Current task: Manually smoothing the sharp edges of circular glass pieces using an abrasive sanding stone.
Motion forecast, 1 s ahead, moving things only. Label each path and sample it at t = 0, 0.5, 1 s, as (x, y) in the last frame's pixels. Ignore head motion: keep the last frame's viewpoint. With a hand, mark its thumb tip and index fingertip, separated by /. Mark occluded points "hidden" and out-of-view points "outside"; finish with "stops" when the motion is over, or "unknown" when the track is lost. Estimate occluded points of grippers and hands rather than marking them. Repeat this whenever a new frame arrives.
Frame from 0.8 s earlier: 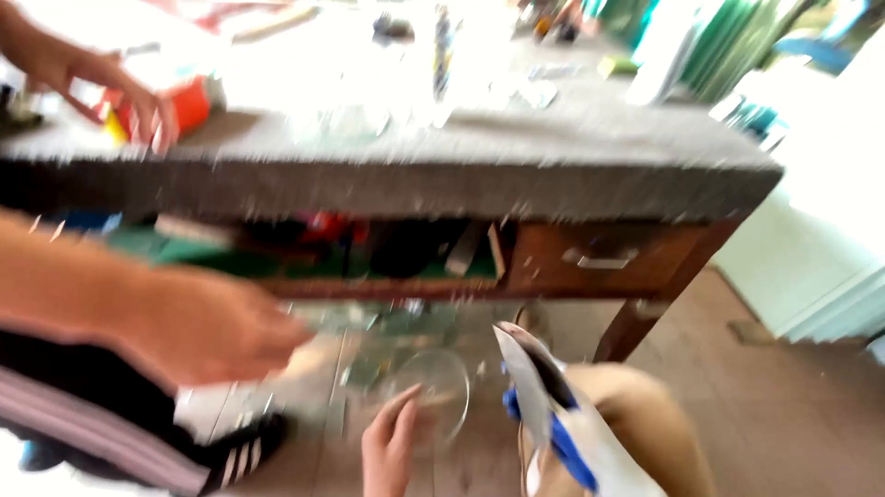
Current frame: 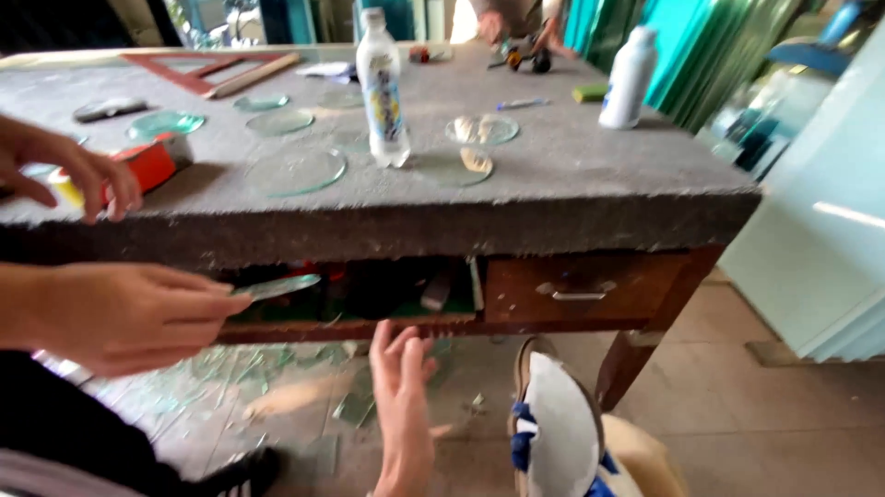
round glass disc: (274, 289) (279, 306) (315, 283)
abrasive sanding stone: (522, 431) (536, 421) (540, 433)
left hand: (406, 335)/(377, 318) (299, 281)/(268, 304) (318, 293)/(303, 288)

